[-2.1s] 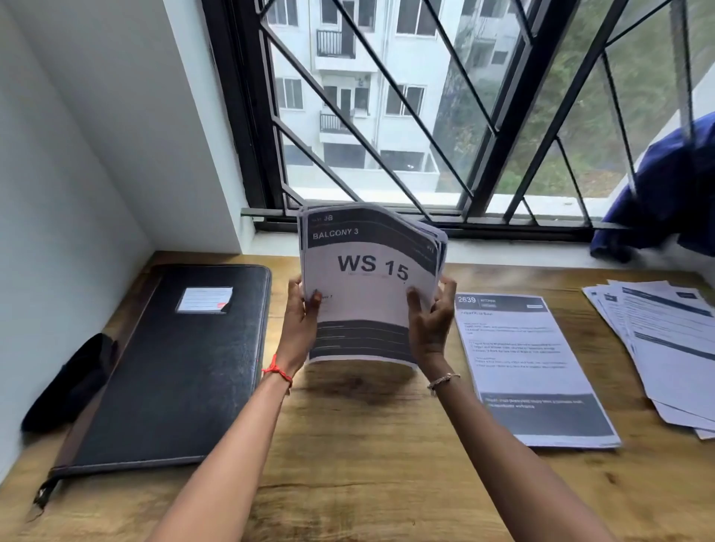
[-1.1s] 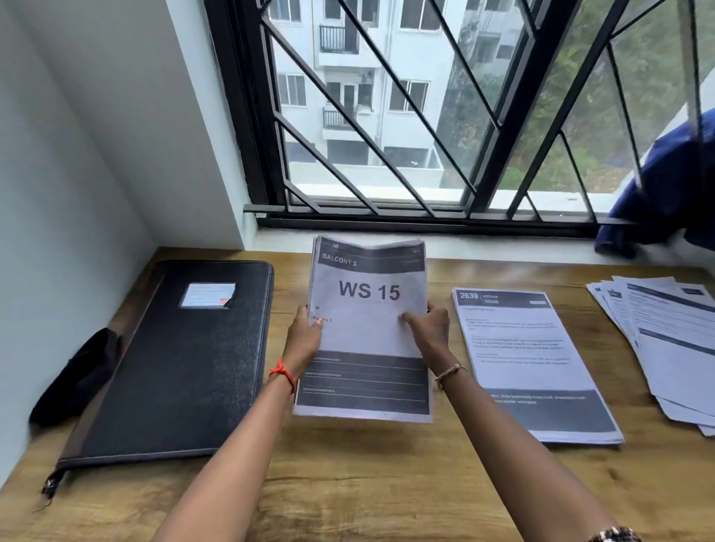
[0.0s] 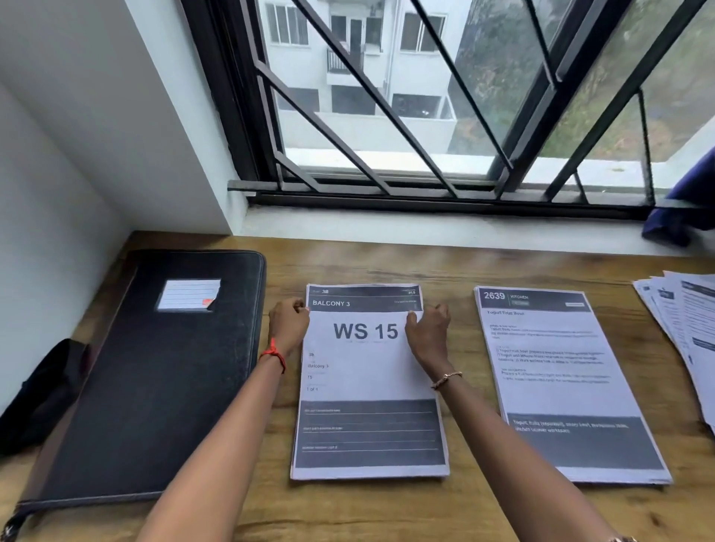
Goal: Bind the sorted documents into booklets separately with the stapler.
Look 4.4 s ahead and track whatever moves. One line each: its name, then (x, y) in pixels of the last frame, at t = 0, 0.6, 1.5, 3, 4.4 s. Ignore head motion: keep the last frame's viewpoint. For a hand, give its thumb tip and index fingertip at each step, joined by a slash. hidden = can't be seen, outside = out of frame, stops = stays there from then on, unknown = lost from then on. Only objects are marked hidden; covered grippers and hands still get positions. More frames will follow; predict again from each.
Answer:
left hand: (303, 309)/(312, 311) (303, 305)/(308, 307) (307, 307)/(310, 306) (321, 298)/(306, 282) (319, 326)/(302, 299)
right hand: (414, 312)/(415, 318) (416, 308)/(412, 311) (402, 291)/(405, 274) (355, 285)/(354, 268) (356, 283)/(365, 267)

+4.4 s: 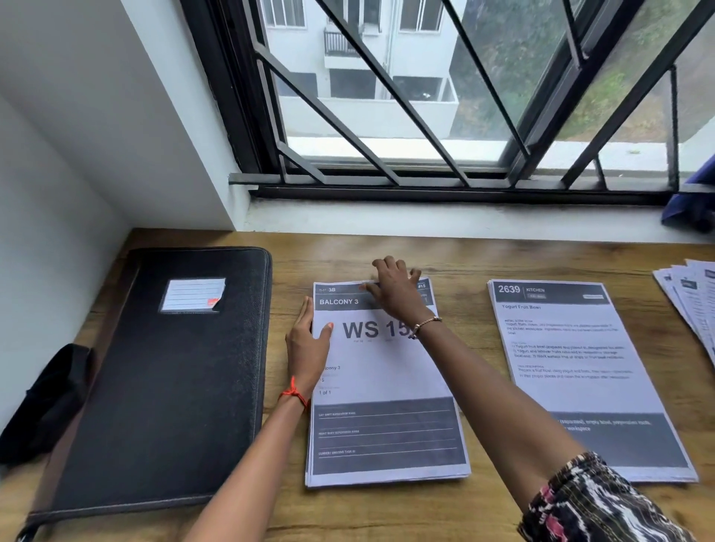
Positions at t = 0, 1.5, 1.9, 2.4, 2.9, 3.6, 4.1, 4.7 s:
paper stack with WS 15 cover: (381, 372) (379, 363) (379, 364) (378, 362) (377, 354) stops
paper stack with thin dark stripes: (695, 304) (695, 304) (695, 304) (695, 304) (695, 304) (695, 304) (695, 304) (690, 352)
left hand: (329, 325)/(311, 297) (332, 387)/(315, 365) (318, 384)/(324, 393) (319, 384)/(322, 397) (375, 375)/(360, 342) (646, 393)/(623, 357) outside/(703, 366) outside
right hand: (365, 279)/(374, 262) (457, 384)/(463, 368) (448, 377)/(464, 402) (447, 375)/(460, 400) (509, 382)/(512, 369) outside outside outside

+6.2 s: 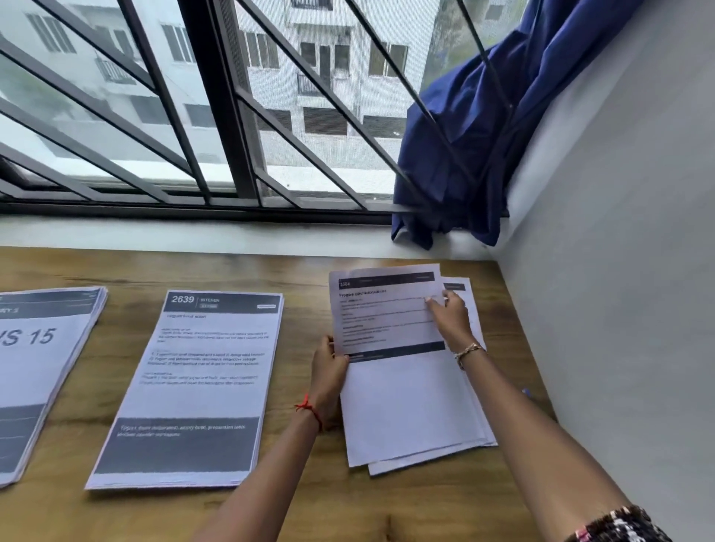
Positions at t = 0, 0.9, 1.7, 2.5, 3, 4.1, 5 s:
left hand: (354, 353)/(351, 343) (347, 337)/(347, 329) (351, 327)/(354, 319) (346, 334)/(346, 300) (355, 319)/(350, 298) (346, 319)/(343, 302) (343, 308)/(338, 298)
right hand: (428, 298)/(440, 291) (439, 312)/(440, 305) (424, 297)/(437, 296) (426, 312)/(439, 299) (422, 295)/(435, 276) (377, 278)/(360, 276) (371, 280)/(367, 282)

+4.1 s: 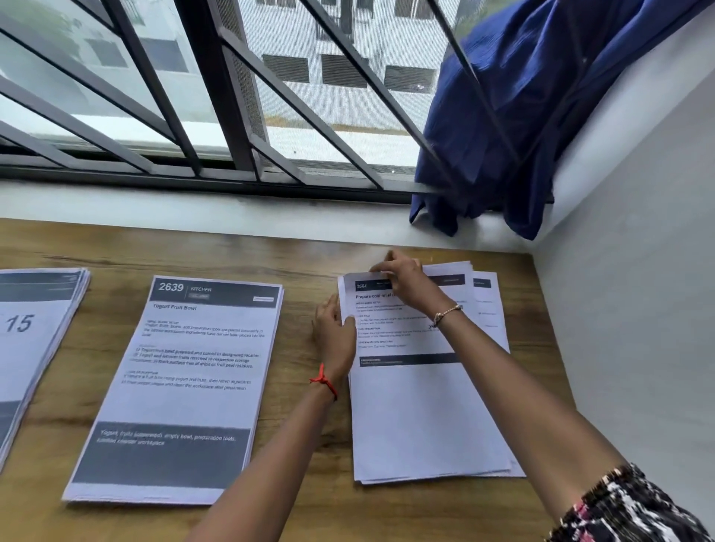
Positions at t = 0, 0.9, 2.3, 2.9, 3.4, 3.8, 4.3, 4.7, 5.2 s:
paper stack with thin dark stripes: (422, 369) (427, 370) (441, 374) (440, 372) (439, 375) (439, 372) (440, 376) (419, 365) (377, 358)
left hand: (352, 319)/(350, 298) (349, 306)/(344, 293) (380, 305)/(390, 305) (379, 308)/(381, 302) (382, 316)/(380, 300) (383, 312)/(378, 297) (391, 304)/(391, 297) (369, 301)/(362, 285) (325, 302)/(321, 285)
right hand: (391, 273)/(370, 269) (383, 274)/(378, 276) (416, 270)/(411, 271) (392, 285)/(398, 268) (386, 291)/(389, 271) (385, 282)/(383, 269) (384, 280)/(384, 275) (373, 265)/(370, 248) (404, 291)/(427, 286)

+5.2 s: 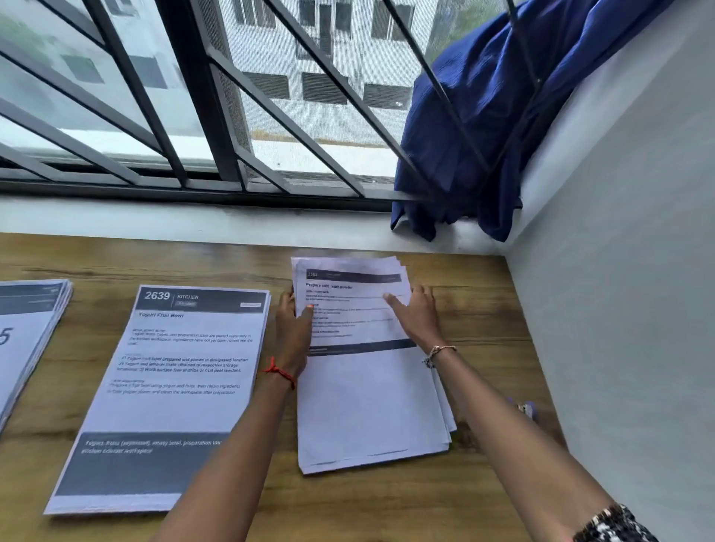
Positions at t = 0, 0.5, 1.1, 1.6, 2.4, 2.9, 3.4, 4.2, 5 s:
paper stack with thin dark stripes: (363, 358) (359, 349) (380, 296) (389, 300) (370, 356) (365, 360) stops
left hand: (311, 305)/(307, 289) (308, 296)/(298, 276) (328, 279)/(314, 245) (331, 312)/(308, 273) (314, 342)/(314, 328) (327, 339)/(303, 308) (330, 334)/(300, 301) (339, 310)/(309, 278) (351, 327)/(317, 280)
right hand: (387, 293)/(409, 288) (376, 289)/(390, 287) (420, 265)/(430, 253) (413, 313)/(420, 309) (400, 345)/(415, 328) (397, 336)/(426, 311) (398, 322)/(428, 300) (380, 287)/(393, 264) (348, 283)/(351, 265)

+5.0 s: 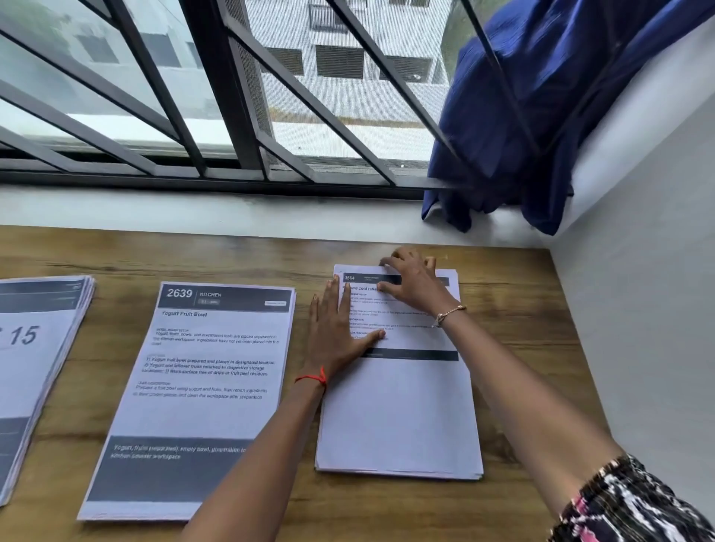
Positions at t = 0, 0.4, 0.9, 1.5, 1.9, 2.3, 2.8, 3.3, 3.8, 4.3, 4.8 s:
left hand: (384, 331)/(345, 277) (385, 329)/(340, 280) (385, 329)/(340, 280) (385, 330)/(340, 279) (389, 331)/(341, 277) (382, 331)/(340, 279) (381, 322)/(332, 277) (357, 382)/(320, 335) (351, 393)/(321, 354) (355, 397)/(321, 354) (350, 376)/(318, 342)
right hand: (378, 280)/(381, 260) (361, 275)/(361, 263) (348, 276)/(351, 262) (411, 274)/(410, 265) (460, 283)/(458, 286) (451, 281)/(455, 290) (453, 287)/(447, 300) (475, 366)/(475, 389) (460, 386)/(470, 417) (460, 387)/(472, 419) (519, 393)/(539, 389)

